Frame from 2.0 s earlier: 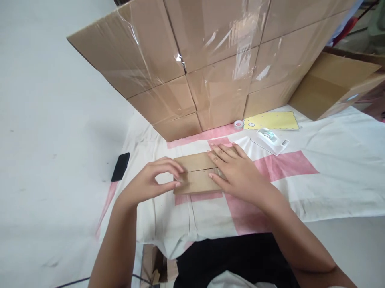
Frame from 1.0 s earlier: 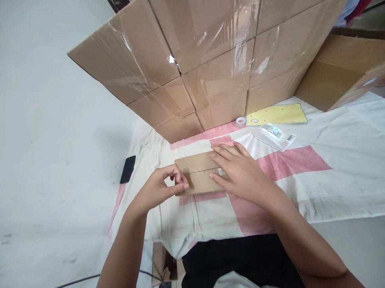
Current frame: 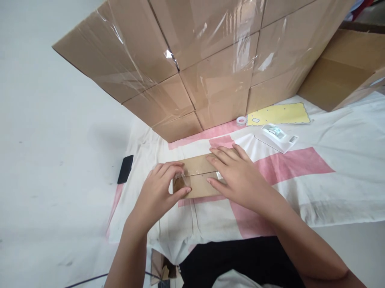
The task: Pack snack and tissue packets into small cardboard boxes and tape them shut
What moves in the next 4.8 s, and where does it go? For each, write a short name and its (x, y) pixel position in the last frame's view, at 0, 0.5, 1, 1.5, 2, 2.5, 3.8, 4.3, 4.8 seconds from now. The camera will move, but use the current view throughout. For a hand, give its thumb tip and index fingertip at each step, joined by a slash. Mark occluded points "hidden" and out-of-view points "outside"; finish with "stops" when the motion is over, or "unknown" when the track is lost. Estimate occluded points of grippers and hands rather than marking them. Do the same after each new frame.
small taped cardboard box: (200, 176) (199, 175) (201, 176) (201, 180) (206, 178) (205, 177) (210, 224) (192, 226) hidden
small white and blue sticker: (256, 120) (256, 120) (256, 120) (256, 120) (256, 120) (256, 120) (256, 120) (165, 174) (219, 148)
left hand: (189, 187)/(184, 176) (190, 178)/(187, 158) (190, 160)/(189, 151) (188, 178)/(182, 154) (183, 173)/(178, 157) (183, 172)/(178, 157) (170, 243)/(167, 226) (145, 238)/(152, 226) unknown
right hand: (209, 176)/(207, 160) (210, 176)/(207, 160) (212, 175)/(208, 160) (213, 172)/(209, 162) (262, 116)/(256, 114) (259, 122)/(256, 121) (177, 175)/(170, 168) (164, 171)/(164, 172) (222, 150)/(225, 149)

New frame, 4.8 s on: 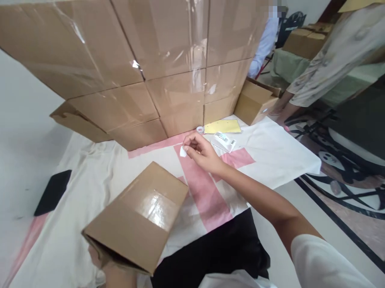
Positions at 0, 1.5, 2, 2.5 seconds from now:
small taped cardboard box: hidden hidden (174, 195) (172, 209)
small white and blue sticker: (183, 151) (206, 181) (211, 195) (212, 205)
right hand: (184, 146)/(187, 145) (220, 180)/(219, 173) (218, 196)/(217, 192) (219, 222)/(212, 214)

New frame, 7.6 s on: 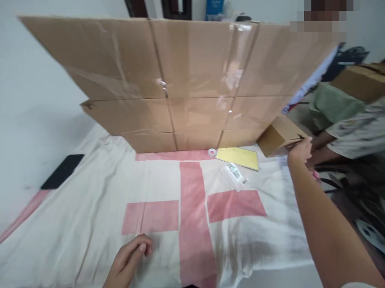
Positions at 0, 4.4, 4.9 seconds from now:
small taped cardboard box: (282, 136) hidden (272, 131)
left hand: (145, 246)/(149, 250) (144, 126)/(141, 120) (140, 126)/(138, 123)

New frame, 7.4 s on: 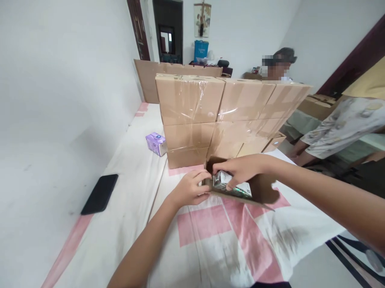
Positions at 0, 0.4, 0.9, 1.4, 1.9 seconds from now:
small cardboard box with notched flaps: (241, 184) (232, 183) (223, 184) (216, 187) (218, 186)
left hand: (210, 194)/(211, 194) (214, 198)/(220, 194) (208, 185)/(211, 168) (210, 187)/(216, 174) (242, 196)/(242, 183)

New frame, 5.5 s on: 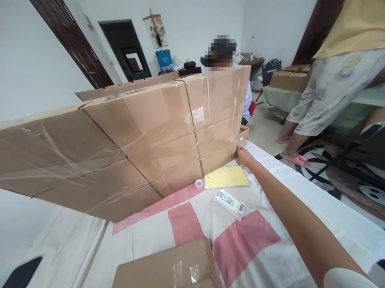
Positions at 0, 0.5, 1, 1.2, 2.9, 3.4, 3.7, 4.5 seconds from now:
small cardboard box with notched flaps: hidden hidden outside outside (261, 141) stops
small white and blue sticker: (240, 145) (237, 159) (233, 177) stops
right hand: (232, 156)/(235, 154) (237, 168)/(236, 168) (235, 180)/(233, 183) (236, 214)/(227, 195) (224, 163)/(240, 137) (22, 248)/(31, 229) (77, 182)/(88, 161) (90, 174)/(100, 155)

